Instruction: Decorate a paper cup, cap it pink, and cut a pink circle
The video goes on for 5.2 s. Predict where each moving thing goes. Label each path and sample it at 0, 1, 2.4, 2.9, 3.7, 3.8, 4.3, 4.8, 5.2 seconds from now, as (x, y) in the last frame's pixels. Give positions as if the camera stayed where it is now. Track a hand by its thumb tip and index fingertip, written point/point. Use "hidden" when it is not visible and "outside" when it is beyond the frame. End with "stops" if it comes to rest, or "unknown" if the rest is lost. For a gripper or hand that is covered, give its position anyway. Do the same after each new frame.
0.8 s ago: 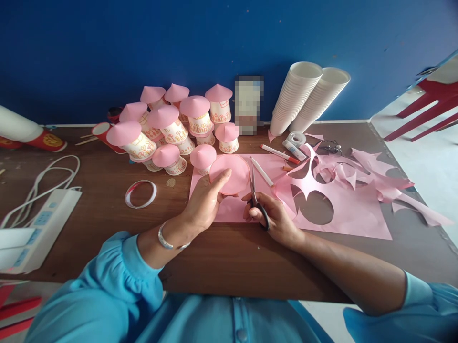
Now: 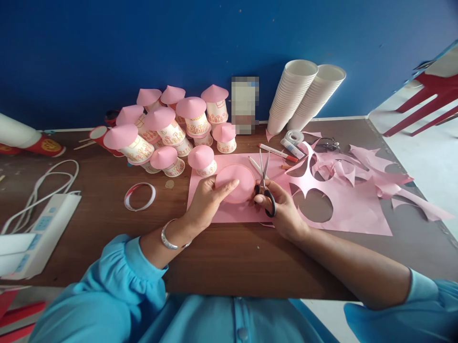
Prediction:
pink paper circle: (235, 183) (216, 164) (222, 170) (224, 171) (224, 173) (224, 173) (223, 174) (223, 174) (219, 170)
black-handled scissors: (264, 187) (258, 195) (251, 199) stops
left hand: (240, 182)/(240, 182) (217, 164)/(215, 168) (221, 168)/(210, 182) (222, 171)/(214, 182) (223, 172)/(205, 185) (224, 173)/(203, 185) (224, 173)/(200, 184) (223, 173)/(205, 185) (219, 169)/(219, 174)
right hand: (252, 197)/(253, 186) (246, 208)/(248, 187) (247, 213)/(240, 200) (247, 215)/(241, 203) (246, 214)/(242, 202) (246, 214)/(242, 202) (246, 214)/(242, 203) (245, 215)/(242, 204) (246, 210)/(248, 200)

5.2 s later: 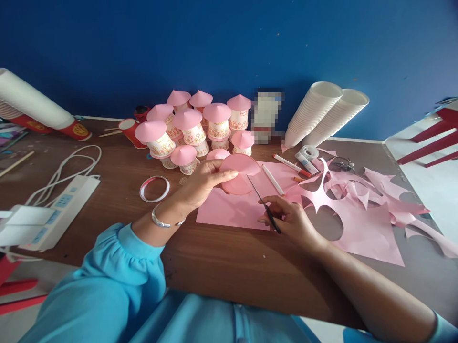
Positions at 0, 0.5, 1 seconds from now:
pink paper circle: (239, 173) (226, 164) (248, 190)
black-handled scissors: (265, 206) (280, 196) (280, 202)
left hand: (240, 172)/(238, 177) (236, 169)/(237, 168) (240, 189)/(248, 191)
right hand: (258, 216)/(258, 206) (291, 203)/(282, 191) (299, 204)/(284, 198)

